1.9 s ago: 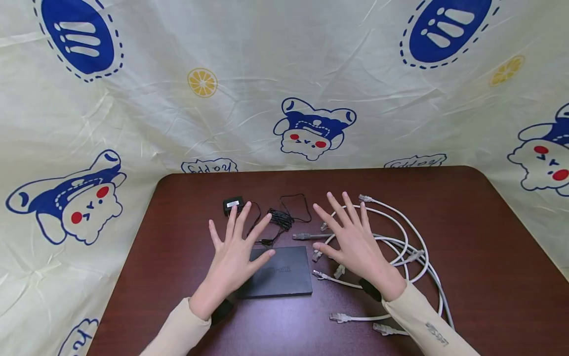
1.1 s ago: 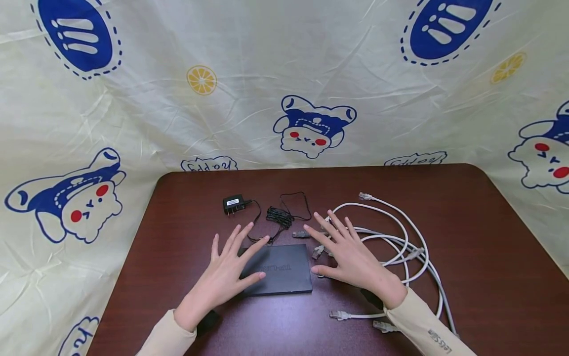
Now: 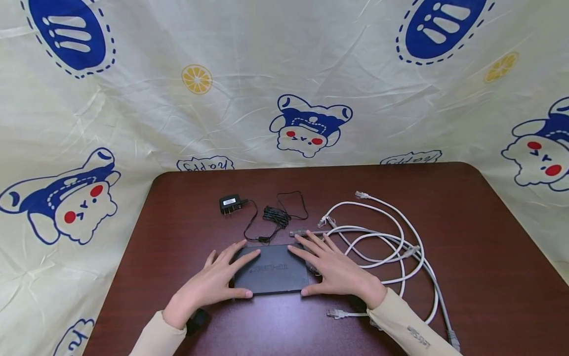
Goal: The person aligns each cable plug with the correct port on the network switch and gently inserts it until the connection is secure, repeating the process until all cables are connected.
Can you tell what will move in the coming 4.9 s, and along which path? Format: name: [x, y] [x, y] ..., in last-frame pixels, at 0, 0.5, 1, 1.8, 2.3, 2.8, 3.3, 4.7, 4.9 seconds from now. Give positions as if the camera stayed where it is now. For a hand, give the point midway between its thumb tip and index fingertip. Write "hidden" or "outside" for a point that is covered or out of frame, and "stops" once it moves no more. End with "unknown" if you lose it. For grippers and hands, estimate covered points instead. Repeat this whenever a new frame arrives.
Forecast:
dark gray network switch: [272, 269] [272, 269] [273, 269] [274, 268] [275, 259] [282, 247] [285, 239] [282, 244] [283, 247]
left hand: [266, 269] [268, 271] [269, 270] [270, 268] [269, 262] [273, 254] [278, 243] [267, 237] [268, 237]
right hand: [305, 267] [302, 266] [299, 268] [303, 265] [308, 259] [314, 251] [316, 246] [319, 243] [320, 243]

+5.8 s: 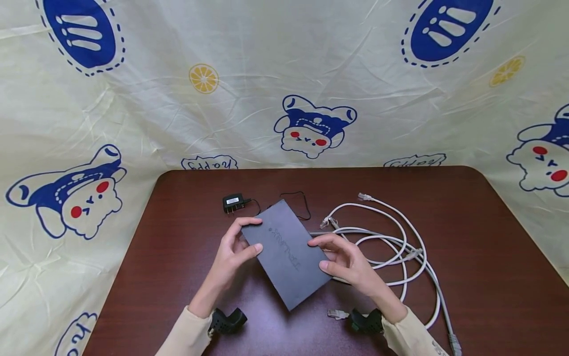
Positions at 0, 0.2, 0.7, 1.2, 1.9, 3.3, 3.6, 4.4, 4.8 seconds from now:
dark gray network switch: [287, 253] [286, 250] [277, 239] [275, 240] [270, 244] [235, 247] [232, 250] [231, 253] [230, 255]
black power adapter with cord: [234, 203] [234, 203] [234, 203] [234, 203] [234, 203] [234, 203] [234, 203] [234, 203] [278, 214]
left hand: [272, 233] [271, 230] [280, 230] [276, 228] [271, 231] [238, 233] [235, 237] unknown
right hand: [325, 253] [323, 252] [315, 251] [309, 254] [302, 258] [303, 229] [300, 229] [289, 233] [288, 231]

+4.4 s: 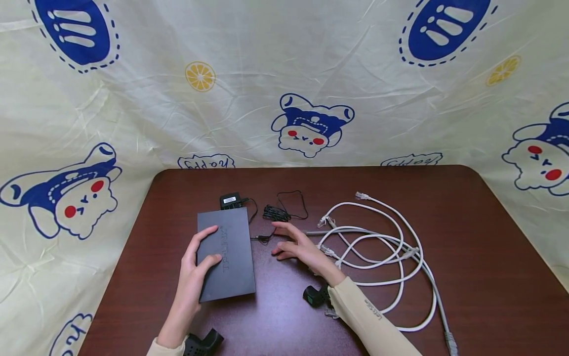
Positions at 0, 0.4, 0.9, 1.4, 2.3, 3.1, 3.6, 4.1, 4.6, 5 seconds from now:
dark gray network switch: [228, 253] [227, 255] [235, 257] [241, 259] [250, 264] stops
right hand: [286, 232] [285, 230] [294, 229] [304, 231] [303, 226] [306, 228] [305, 227] [303, 227] [300, 225] [313, 224]

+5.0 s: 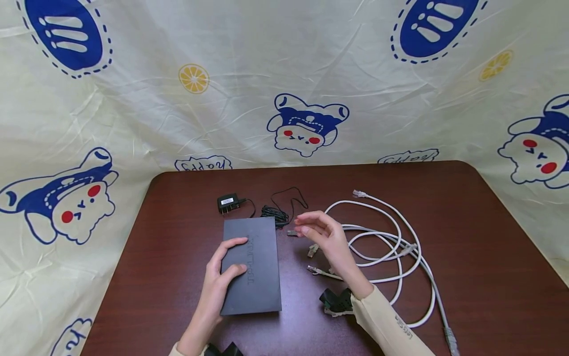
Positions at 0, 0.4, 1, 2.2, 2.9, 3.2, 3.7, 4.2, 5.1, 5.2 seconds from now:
dark gray network switch: [251, 265] [250, 266] [251, 267] [254, 269] [260, 270] [262, 271] [267, 270] stops
white ethernet cable: [397, 237] [397, 237] [397, 237] [397, 239] [394, 240] [390, 240] [385, 241] stops
left hand: [257, 250] [258, 252] [258, 254] [261, 255] [266, 256] [269, 256] [274, 256] stops
right hand: [310, 223] [326, 229] [345, 245] [349, 244] [340, 240] [334, 238] [321, 235] [316, 235] stops

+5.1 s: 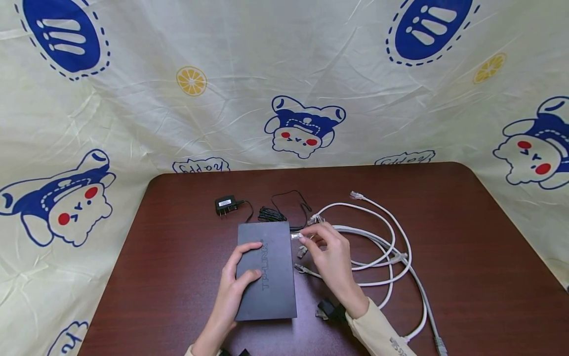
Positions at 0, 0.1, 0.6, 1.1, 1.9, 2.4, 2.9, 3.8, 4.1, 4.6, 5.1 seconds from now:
dark gray network switch: [266, 269] [265, 269] [263, 268] [261, 268] [258, 265] [257, 260] [256, 261] [256, 265] stops
left hand: [272, 256] [271, 255] [269, 253] [267, 254] [265, 251] [263, 247] [262, 247] [263, 251] stops
right hand: [310, 235] [310, 235] [308, 233] [313, 233] [309, 231] [315, 229] [327, 235] [328, 265] [327, 271] stops

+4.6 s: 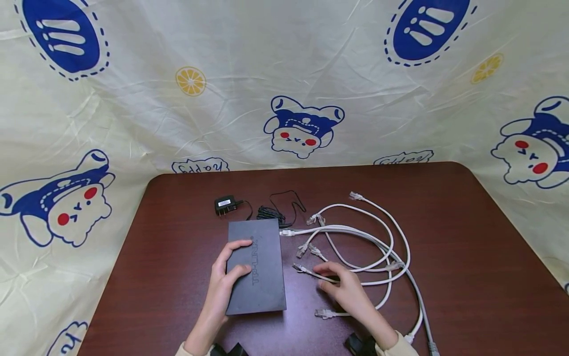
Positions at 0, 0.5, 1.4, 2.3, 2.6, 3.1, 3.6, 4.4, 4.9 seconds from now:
white ethernet cable: [407, 244] [408, 246] [411, 238] [404, 233] [401, 231] [395, 232] [393, 231] stops
right hand: [325, 275] [325, 273] [334, 263] [335, 251] [330, 255] [321, 258] [315, 253] [312, 248] [309, 246]

